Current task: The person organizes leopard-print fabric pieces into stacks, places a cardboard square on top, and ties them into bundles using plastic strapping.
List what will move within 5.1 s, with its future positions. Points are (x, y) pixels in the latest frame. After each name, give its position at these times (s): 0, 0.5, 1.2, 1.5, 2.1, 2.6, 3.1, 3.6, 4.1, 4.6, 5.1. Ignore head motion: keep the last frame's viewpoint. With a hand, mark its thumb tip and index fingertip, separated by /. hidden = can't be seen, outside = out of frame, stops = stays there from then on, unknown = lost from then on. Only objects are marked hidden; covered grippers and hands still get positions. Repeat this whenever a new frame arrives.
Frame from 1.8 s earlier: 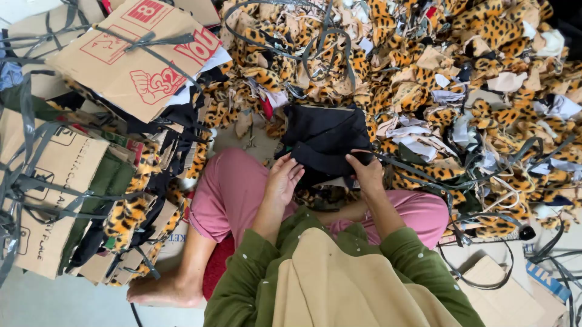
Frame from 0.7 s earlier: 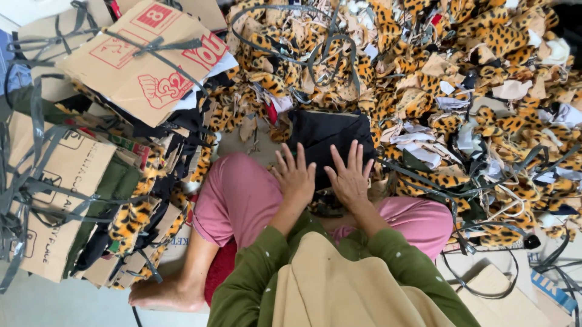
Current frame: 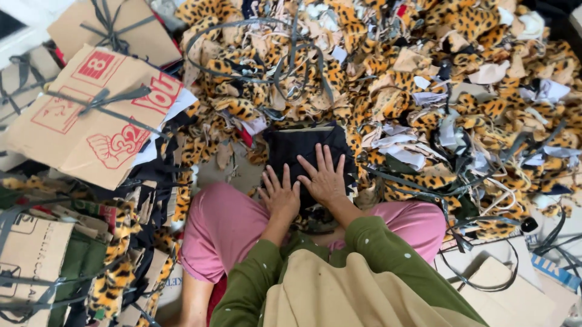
dark navy fabric piece: hidden hidden hidden hidden hidden hidden hidden (404, 177) (392, 177) (366, 215) (384, 203)
left hand: (298, 183)/(285, 166) (321, 178)/(314, 157) (322, 183)/(317, 161) (354, 194)/(353, 170) (312, 191)/(303, 166) (334, 194)/(332, 169) (341, 190)/(341, 166) (341, 184)/(339, 162) (372, 189)/(372, 179) (364, 211)/(367, 192) (356, 219)/(358, 208)
right hand: (297, 176)/(298, 155) (323, 171)/(322, 150) (326, 177)/(330, 154) (385, 190)/(386, 172) (348, 170)/(356, 164) (413, 168)/(420, 156) (396, 171)/(395, 163) (412, 176)/(414, 170) (388, 199)/(395, 196) (405, 203)/(365, 206) (392, 204)/(398, 197)

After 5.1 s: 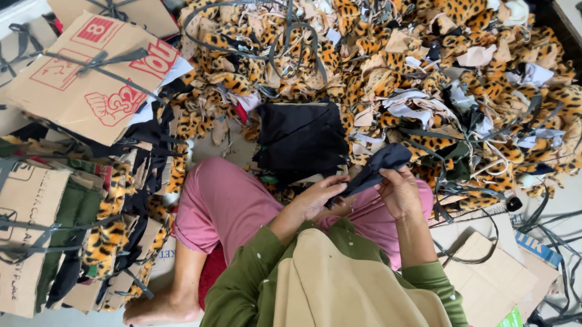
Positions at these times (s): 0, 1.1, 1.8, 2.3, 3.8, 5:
dark navy fabric piece: (373, 171) (307, 146) (305, 159) (300, 152) hidden hidden
left hand: (345, 187)/(348, 178) (280, 174)/(277, 167) (266, 161)/(263, 152) (295, 164)/(284, 144) (317, 161)/(310, 140) (330, 161)/(327, 137)
right hand: (380, 172)/(386, 164) (320, 132)/(322, 133) (341, 161)/(350, 147) (292, 151)/(294, 130) (418, 131)/(410, 119) (409, 153)/(413, 158)

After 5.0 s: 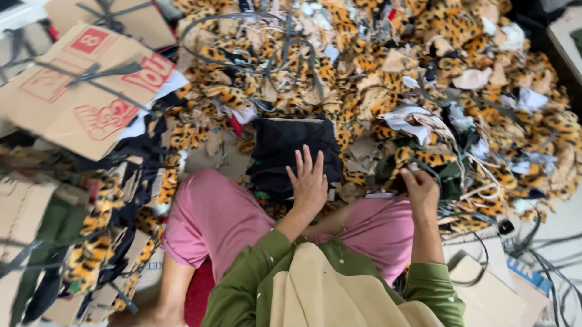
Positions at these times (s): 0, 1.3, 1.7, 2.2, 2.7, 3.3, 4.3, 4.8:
black fabric piece: hidden (227, 73) (231, 71) (230, 57) (210, 96) (298, 190) (286, 167) hidden
left hand: (324, 177)/(321, 153) (235, 110)/(218, 96) (233, 107)/(216, 94) (231, 112)/(215, 98) (215, 121)/(231, 118) (295, 198)/(297, 187) (267, 158)/(251, 139) (289, 161)/(279, 142)
right hand: (403, 171)/(406, 176) (227, 74)/(229, 72) (234, 73)/(235, 71) (227, 63)/(240, 64) (232, 115)/(222, 107) (311, 181)/(312, 162) (296, 160)/(295, 141) (291, 159)/(294, 141)

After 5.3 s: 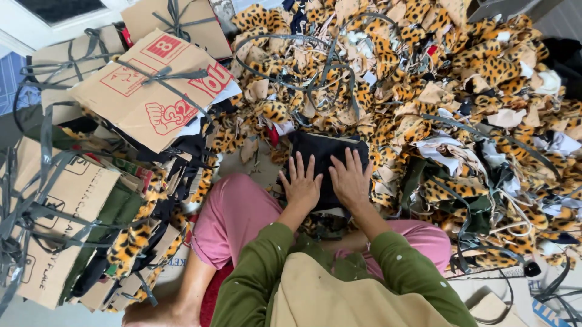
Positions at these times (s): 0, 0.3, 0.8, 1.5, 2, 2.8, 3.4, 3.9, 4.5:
dark ragged fabric scrap: hidden hidden hidden hidden hidden (415, 210) (428, 213) hidden hidden
tangled clump of leopard-print and white scraps: hidden hidden hidden (511, 194) (511, 194) (511, 194) (511, 194) (488, 192) (454, 158)
left hand: (321, 174)/(312, 155) (324, 171)/(316, 152) (324, 172)/(317, 153) (420, 190)/(420, 168) (430, 188)/(425, 167) (425, 193)/(424, 188) (413, 194)/(417, 178) (448, 208)/(445, 186) (453, 206)/(458, 191)
right hand: (330, 167)/(331, 155) (325, 163)/(327, 146) (325, 162)/(328, 146) (441, 177)/(463, 163) (471, 176)/(474, 170) (424, 208)/(427, 195) (435, 227)/(442, 218) (452, 202)/(482, 201) (506, 217)/(511, 214)

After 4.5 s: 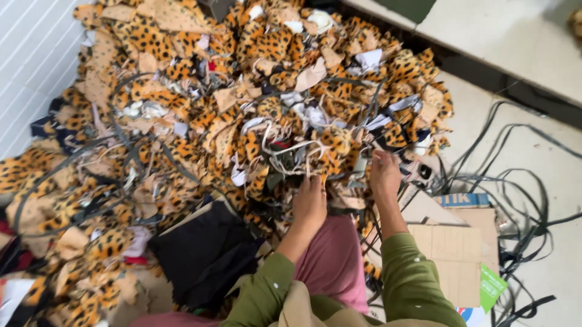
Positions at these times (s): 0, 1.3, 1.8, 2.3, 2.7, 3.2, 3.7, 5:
navy and leopard-print fabric scrap: hidden hidden hidden (355, 180) (355, 170) (350, 205) (324, 208) (357, 161)
left hand: (323, 194)/(318, 177) (273, 205)/(268, 190) (233, 255)/(232, 236) (252, 253)/(250, 234) (287, 234)/(286, 217) (290, 241)/(290, 222) (255, 265)/(256, 241) (238, 268)/(237, 248)
right hand: (373, 159)/(375, 152) (351, 211)/(342, 208) (297, 233)/(294, 225) (358, 197)/(357, 190) (355, 174)/(359, 168) (362, 202)/(370, 212) (346, 192)/(350, 201) (329, 183)/(338, 177)

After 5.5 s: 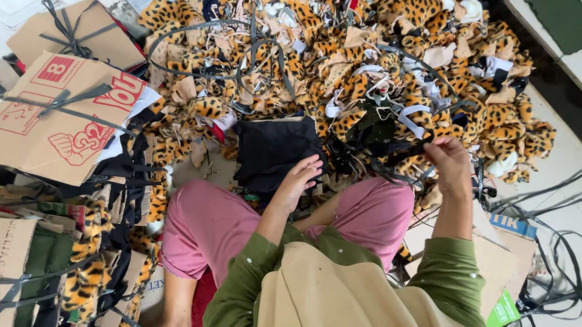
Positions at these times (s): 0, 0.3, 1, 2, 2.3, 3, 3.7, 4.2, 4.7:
small black fabric scrap: (414, 149) (400, 147) (299, 205) hidden hidden hidden hidden hidden hidden
narrow dark gray fabric scrap: hidden hidden hidden hidden hidden hidden (382, 154) (352, 145) (298, 175)
left hand: (316, 169)/(318, 156) (329, 172)/(332, 158) (299, 203)/(304, 188) (255, 187)/(237, 163) (267, 199)/(261, 171) (312, 183)/(319, 159) (354, 168)/(361, 146) (342, 164)/(342, 148) (297, 184)/(298, 173)
right hand: (425, 144)/(435, 142) (398, 151)/(411, 140) (301, 203)/(307, 190) (281, 175)/(280, 148) (267, 180)/(270, 157) (364, 155)/(368, 141) (371, 156)/(378, 157) (356, 156)/(359, 148) (305, 175)/(306, 172)

